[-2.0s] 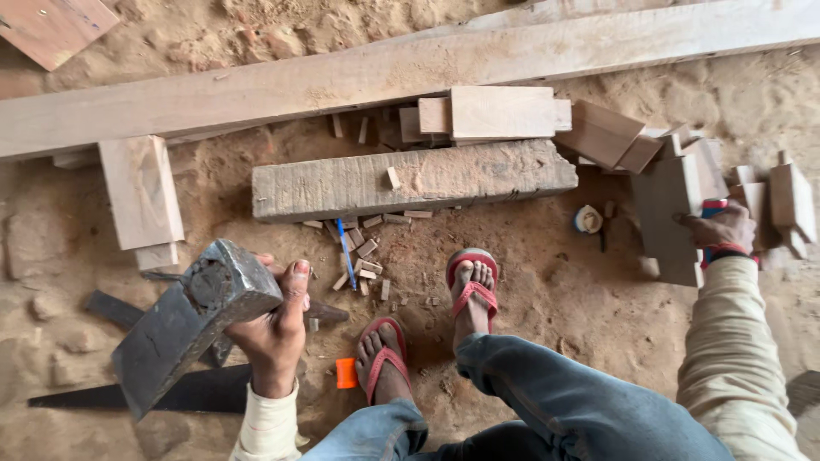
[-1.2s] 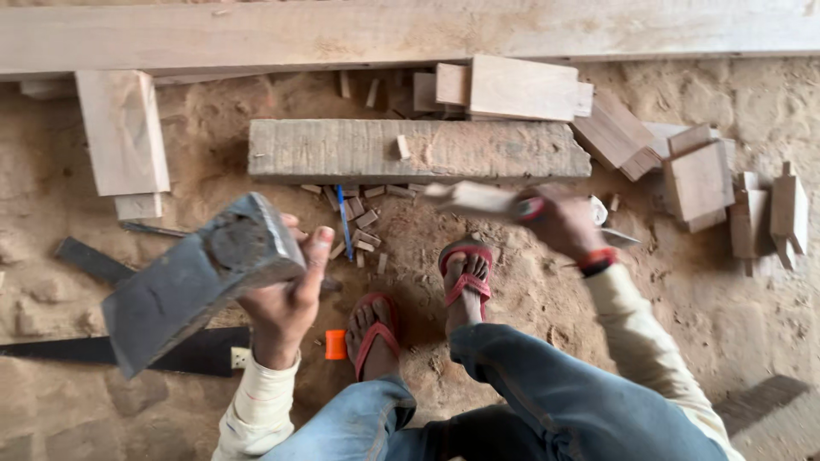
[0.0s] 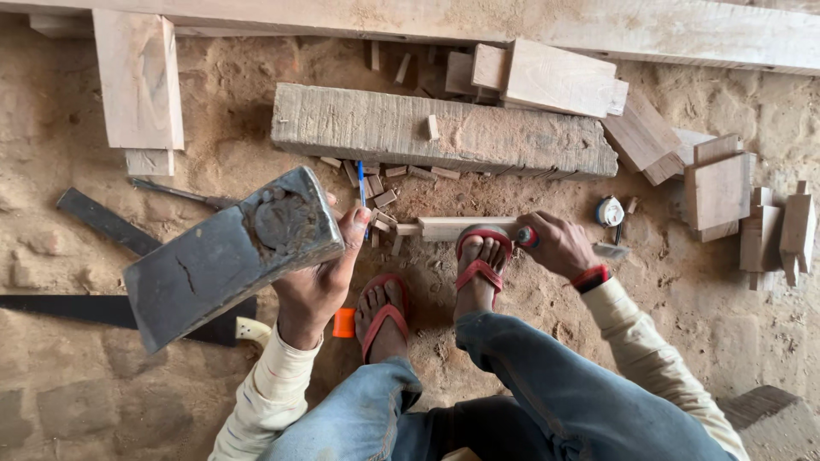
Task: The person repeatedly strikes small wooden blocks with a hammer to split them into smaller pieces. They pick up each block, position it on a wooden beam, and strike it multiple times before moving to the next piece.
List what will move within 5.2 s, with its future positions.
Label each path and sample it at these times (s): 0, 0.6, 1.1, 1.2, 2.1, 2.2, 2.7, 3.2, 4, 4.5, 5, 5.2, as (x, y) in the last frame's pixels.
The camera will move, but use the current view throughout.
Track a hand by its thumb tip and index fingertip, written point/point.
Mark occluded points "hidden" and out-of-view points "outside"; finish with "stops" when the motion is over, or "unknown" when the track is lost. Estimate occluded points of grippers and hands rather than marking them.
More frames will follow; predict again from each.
steel adze hammer: (237, 256) (245, 249) (214, 251) (213, 251) (252, 274) (247, 270) (258, 266) (338, 294) (168, 355) (308, 252) (348, 241) (112, 373)
red and blue handled chisel: (560, 242) (434, 164) (399, 178) (397, 180) (421, 201) (424, 201) (421, 221) (422, 223) (424, 227) (420, 231) (429, 246) (413, 235)
wooden block with tenons: (474, 229) (509, 226) stops
left hand: (361, 216)/(345, 214) (365, 219)/(345, 206) (334, 212)/(298, 197) (334, 213)/(298, 197) (371, 239)/(350, 219) (369, 235)/(350, 223) (378, 242)/(366, 234) (372, 283)/(370, 263) (353, 301)/(339, 265) (377, 262)/(372, 239) (387, 262)/(385, 240) (346, 297)/(336, 265)
right hand: (518, 242)/(519, 219) (407, 202)/(420, 173) (360, 201)/(387, 190) (361, 205)/(388, 193) (390, 222)/(413, 213) (388, 222)/(415, 213) (399, 243)/(410, 229) (410, 258)/(412, 217) (402, 252)/(403, 224) (406, 253)/(398, 205) (409, 266)/(402, 213) (402, 259)/(394, 226)

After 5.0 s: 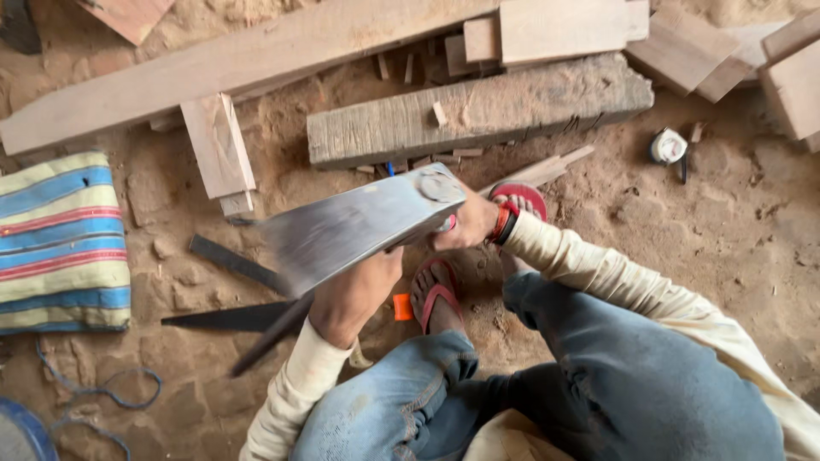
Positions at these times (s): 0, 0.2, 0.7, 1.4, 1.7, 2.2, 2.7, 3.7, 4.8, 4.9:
steel adze hammer: (361, 230) (166, 324) (301, 271) (277, 299) (294, 294) (306, 290) (307, 296) (344, 327) (288, 290) (271, 299)
red and blue handled chisel: (447, 223) (438, 217) (453, 219) (485, 163) (490, 158) (526, 161) (454, 149) (458, 211) (397, 166) (367, 187)
left hand: (399, 242)/(394, 224) (325, 267)/(315, 244) (393, 268)/(390, 245) (374, 237)/(365, 237) (375, 225)/(350, 228) (388, 220)/(369, 228) (390, 226)/(368, 235) (409, 263)/(375, 237) (358, 257)/(350, 244) (345, 263)/(336, 250)
right hand: (431, 245)/(416, 199) (433, 241)/(418, 213) (444, 246)/(438, 214) (478, 146)/(479, 153) (439, 202)/(446, 182) (473, 204)/(480, 189) (420, 174)/(439, 164) (442, 235)/(448, 218) (394, 182)/(388, 156) (366, 209)/(349, 185)

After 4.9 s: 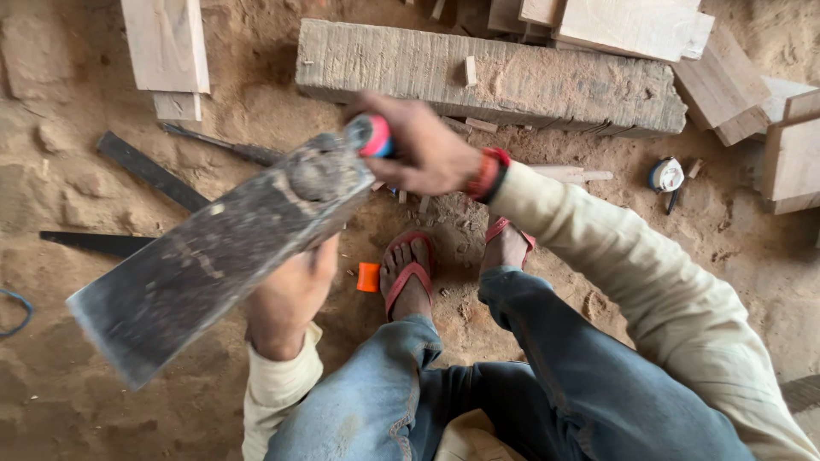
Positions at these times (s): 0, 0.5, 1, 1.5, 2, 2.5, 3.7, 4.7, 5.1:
steel adze hammer: (228, 254) (142, 297) (237, 226) (152, 288) (217, 272) (172, 312) (188, 311) (146, 323) (152, 321)
red and blue handled chisel: (374, 138) (324, 169) (327, 186) (540, 130) (548, 157) (537, 161) (546, 139) (531, 150) (527, 151)
wooden block with tenons: (545, 174) (545, 174) (545, 174) (545, 174) (517, 150) (511, 151) (514, 169) (513, 178) (511, 180)
left hand: (332, 226)/(321, 207) (250, 242)/(196, 227) (297, 230)/(268, 217) (289, 221)/(256, 207) (329, 197)/(300, 193) (263, 218)/(242, 216) (274, 212)/(234, 219) (214, 222)/(172, 242) (226, 224)/(188, 242)
right hand: (368, 165)/(353, 129) (312, 204)/(310, 169) (321, 217)/(306, 186) (449, 177)/(458, 144) (479, 187)/(477, 111) (470, 179)/(467, 113) (480, 165)/(492, 154) (468, 178)/(480, 165) (461, 184)/(477, 165)

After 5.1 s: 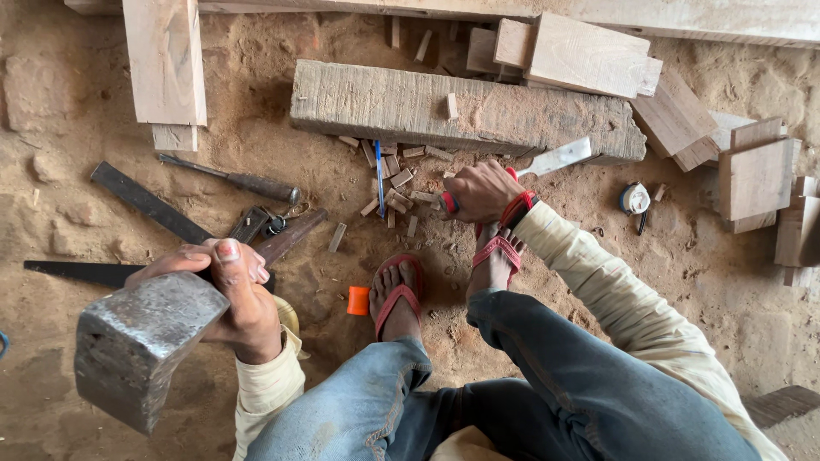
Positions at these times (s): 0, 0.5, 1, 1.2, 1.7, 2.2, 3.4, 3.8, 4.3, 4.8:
steel adze hammer: (150, 339) (157, 342) (162, 341) (164, 341) (187, 335) (195, 331) (271, 150) (416, 162) (398, 152) (309, 209)
red and blue handled chisel: (507, 178) (480, 126) (453, 129) (452, 131) (454, 142) (460, 152) (452, 172) (452, 185) (456, 189) (505, 127)
left hand: (225, 244)/(187, 262) (230, 246)/(197, 265) (240, 245)/(205, 261) (241, 246)/(205, 258) (264, 242)/(222, 250) (285, 238)/(241, 240) (419, 185)/(413, 173) (426, 186)/(430, 168) (410, 180)/(413, 163) (407, 204)/(402, 173)
right hand: (446, 210)/(461, 192) (451, 112)/(453, 106) (418, 108)/(439, 106) (413, 108)/(434, 107) (413, 158)/(433, 155) (417, 162)/(439, 161) (422, 186)/(430, 153) (417, 181)/(416, 170) (419, 190)/(424, 154) (524, 82)/(525, 95)

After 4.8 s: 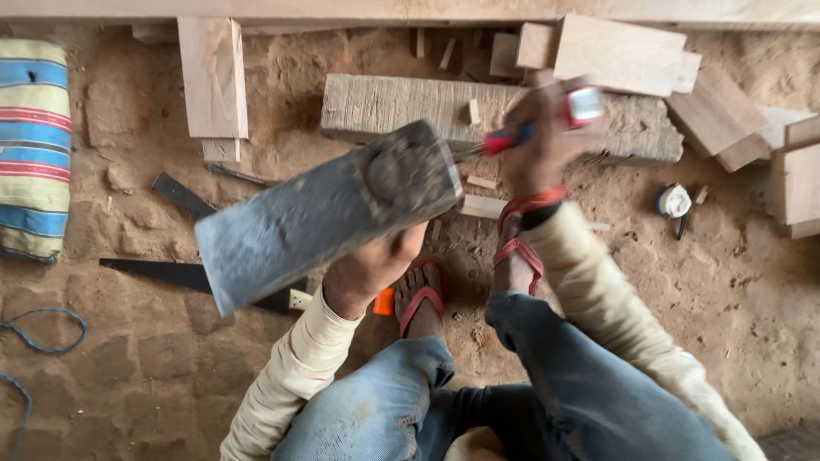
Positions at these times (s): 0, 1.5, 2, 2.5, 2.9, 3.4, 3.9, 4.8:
steel adze hammer: (331, 214) (326, 213) (315, 206) (310, 212) (332, 211) (314, 214) (265, 228) (278, 237)
red and blue handled chisel: (525, 131) (669, 156) (494, 155) (530, 164) (537, 170) (533, 178) (502, 120) (459, 146)
wooden block with tenons: (502, 210) (552, 154) (530, 198) (508, 195) (520, 193) (509, 208) (550, 221) (550, 221)
left hand: (423, 208)/(417, 179) (420, 199)/(404, 168) (410, 196)/(406, 171) (409, 205)/(399, 179) (420, 208)/(411, 179) (410, 209)/(397, 183) (382, 199)/(365, 183) (398, 209)/(383, 200)
right hand: (543, 86)/(545, 99) (627, 135)/(647, 101) (444, 190)/(455, 191) (469, 207)/(472, 178) (485, 201)/(500, 202) (484, 213)/(495, 206) (470, 100)/(474, 80) (417, 152)/(438, 147)

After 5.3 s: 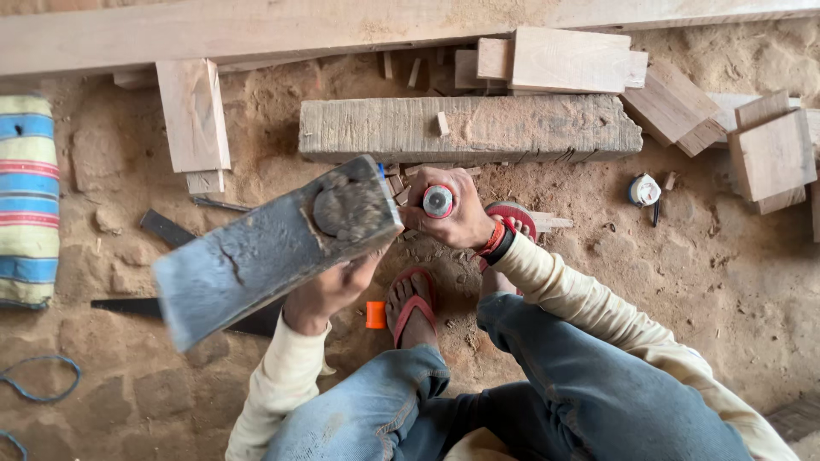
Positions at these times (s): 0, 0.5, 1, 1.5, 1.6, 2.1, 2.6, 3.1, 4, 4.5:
steel adze hammer: (279, 250) (222, 202) (288, 223) (319, 233) (250, 255) (335, 205) (350, 238) (209, 304) (235, 280) (227, 277)
red and blue handled chisel: (438, 201) (444, 202) (434, 209) (435, 231) (423, 220) (427, 217) (389, 226) (350, 235) (397, 168) (414, 165)
left hand: (379, 241)/(386, 221) (372, 229)/(365, 206) (383, 253)/(374, 231) (375, 255)/(354, 245) (362, 272)/(354, 251) (391, 250)/(370, 238) (376, 244)/(362, 225) (339, 231)/(329, 236) (339, 224)/(319, 227) (329, 219)/(307, 224)
right hand: (411, 217)/(421, 203) (416, 220)/(427, 205) (412, 226)/(420, 200) (408, 241)/(416, 206) (403, 238)/(410, 216) (409, 238)/(417, 199) (411, 244)/(414, 211) (349, 251)/(347, 230) (355, 182)/(374, 169) (369, 163)/(395, 158)

